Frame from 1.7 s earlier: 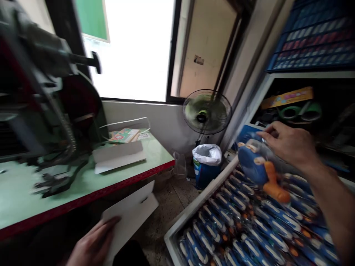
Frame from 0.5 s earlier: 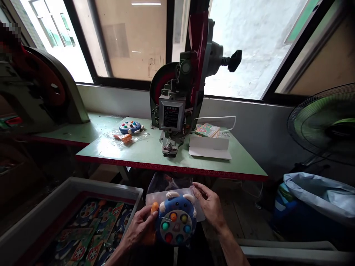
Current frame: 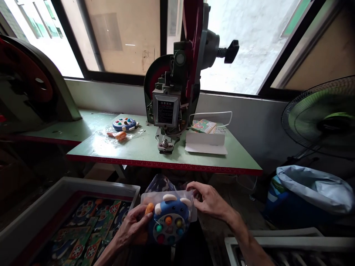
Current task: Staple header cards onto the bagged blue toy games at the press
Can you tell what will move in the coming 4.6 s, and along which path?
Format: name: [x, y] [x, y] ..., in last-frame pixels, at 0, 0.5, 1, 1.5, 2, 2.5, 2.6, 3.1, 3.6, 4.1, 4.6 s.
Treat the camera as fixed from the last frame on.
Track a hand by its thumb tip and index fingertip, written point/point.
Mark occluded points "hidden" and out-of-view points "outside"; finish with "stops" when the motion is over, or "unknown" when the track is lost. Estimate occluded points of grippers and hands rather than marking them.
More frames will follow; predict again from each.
bagged blue toy game: [168, 221] [164, 223] [161, 224] [161, 232] [155, 229] [156, 225] [155, 225] [156, 223] [155, 224] [156, 223] [158, 217]
printed header card: [169, 202] [165, 203] [161, 201] [158, 193] [153, 185] [160, 179] [160, 179] [157, 178] [157, 189] [156, 187] [158, 182]
left hand: [154, 213]/[153, 217] [147, 213]/[149, 217] [144, 218]/[149, 216] [136, 195]/[144, 201] [129, 198]/[134, 189] [131, 195]/[135, 187] [129, 191]/[135, 188] [129, 189]/[134, 186] [128, 192]/[133, 184] [127, 193]/[134, 191] [133, 188]/[136, 185]
right hand: [194, 200]/[184, 192] [192, 193]/[193, 190] [186, 186]/[181, 191] [184, 190]/[182, 191] [180, 186]/[178, 190] [183, 187]/[184, 188] [183, 186]/[184, 188] [182, 183]/[185, 186] [182, 185]/[181, 183] [179, 186]/[178, 181] [181, 183]/[184, 182]

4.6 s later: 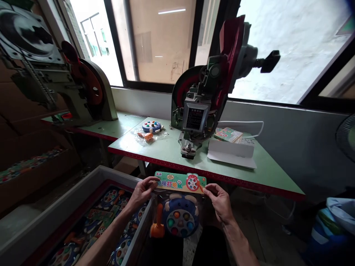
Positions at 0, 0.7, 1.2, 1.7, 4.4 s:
bagged blue toy game: [179, 216] [195, 176] [197, 172] [186, 168] [98, 246]
printed header card: [180, 183] [200, 147] [201, 146] [188, 141] [74, 256]
left hand: [159, 183]/[160, 182] [180, 145]/[177, 144] [182, 141]/[178, 141] [171, 139]/[166, 139] [107, 265]/[107, 261]
right hand: [203, 188]/[205, 189] [220, 153]/[224, 154] [221, 149]/[224, 151] [208, 144]/[212, 146] [214, 206]/[214, 206]

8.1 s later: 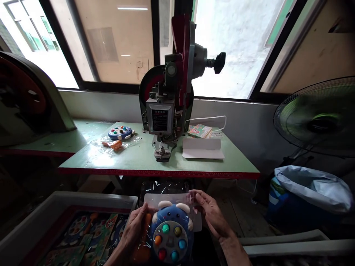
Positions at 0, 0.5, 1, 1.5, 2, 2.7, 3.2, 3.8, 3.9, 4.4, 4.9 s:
bagged blue toy game: [170, 234] [164, 239] [156, 241] [159, 238] [158, 236] [156, 240] [157, 235] [162, 201] [164, 191] [173, 178] [165, 176]
printed header card: [172, 207] [159, 205] [154, 197] [162, 190] [160, 187] [157, 196] [159, 195] [167, 175] [171, 166] [177, 148] [167, 146]
left hand: [149, 203]/[155, 213] [138, 207]/[146, 213] [131, 207]/[135, 195] [132, 202]/[134, 197] [130, 198]/[133, 196] [126, 202]/[130, 192] [128, 206]/[134, 201] [139, 182]/[134, 185] [145, 171]/[139, 173] [156, 145]/[150, 146] [147, 145]/[140, 147]
right hand: [196, 194]/[189, 193] [186, 197]/[185, 201] [182, 196]/[181, 199] [183, 194]/[183, 195] [183, 192]/[185, 196] [182, 194]/[181, 186] [181, 194]/[182, 190] [188, 176]/[192, 173] [190, 168]/[194, 166] [193, 149]/[197, 148] [185, 147]/[188, 146]

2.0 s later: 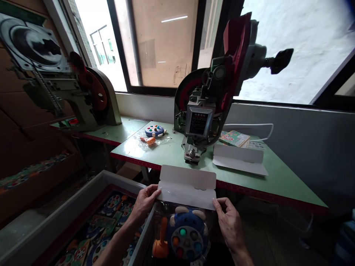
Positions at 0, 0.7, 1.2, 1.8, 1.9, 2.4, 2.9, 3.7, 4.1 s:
bagged blue toy game: [185, 234] [183, 237] [184, 233] [190, 201] [194, 192] [203, 181] [195, 178] [191, 175] [176, 176]
printed header card: [187, 187] [184, 195] [185, 194] [195, 177] [199, 168] [208, 150] [198, 147] [190, 144] [175, 146]
left hand: [162, 189]/[163, 188] [159, 192]/[162, 184] [160, 196]/[164, 193] [172, 177]/[166, 178] [177, 168]/[171, 169] [188, 145]/[183, 145] [181, 144]/[174, 145] [180, 145]/[180, 150] [166, 149]/[165, 153]
right hand: [214, 199]/[214, 204] [213, 201]/[211, 192] [212, 200]/[211, 196] [221, 183]/[224, 181] [224, 175]/[228, 174] [228, 155]/[232, 156] [220, 151]/[223, 152] [212, 149]/[211, 151] [194, 157]/[192, 163]

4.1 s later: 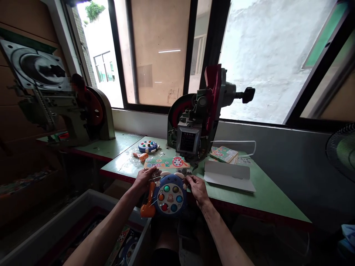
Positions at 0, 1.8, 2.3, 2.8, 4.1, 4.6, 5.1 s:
bagged blue toy game: [168, 195] outside hidden hidden hidden hidden hidden
printed header card: [168, 163] [93, 263] hidden hidden hidden hidden hidden
printed header card: [229, 176] [229, 176] [227, 173] [226, 171] hidden outside [250, 245]
left hand: [159, 166]/[158, 170] outside [146, 253]/[148, 254] [163, 228]/[165, 225] unknown
right hand: [186, 175]/[184, 180] [224, 201]/[225, 200] [231, 172]/[230, 164] [238, 184]/[230, 183] unknown

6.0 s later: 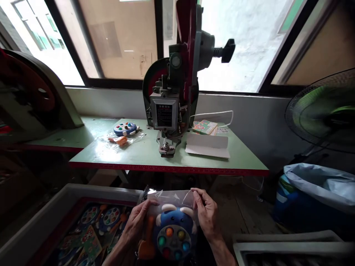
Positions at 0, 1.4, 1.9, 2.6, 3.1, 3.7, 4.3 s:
bagged blue toy game: [173, 233] [160, 231] [161, 229] [160, 230] [161, 229] [170, 188] [178, 174]
printed header card: [171, 202] [163, 184] [161, 182] [159, 193] [160, 190] [172, 166] [180, 142]
left hand: [149, 200]/[157, 205] [134, 195]/[137, 191] [135, 191]/[137, 192] [131, 199]/[135, 199] [135, 198]/[139, 192] [149, 170]/[148, 171] [161, 140]/[156, 141]
right hand: [198, 192]/[194, 191] [186, 190]/[186, 190] [186, 187]/[187, 192] [187, 191]/[183, 193] [185, 193]/[187, 193] [197, 169]/[201, 168] [199, 145]/[203, 146]

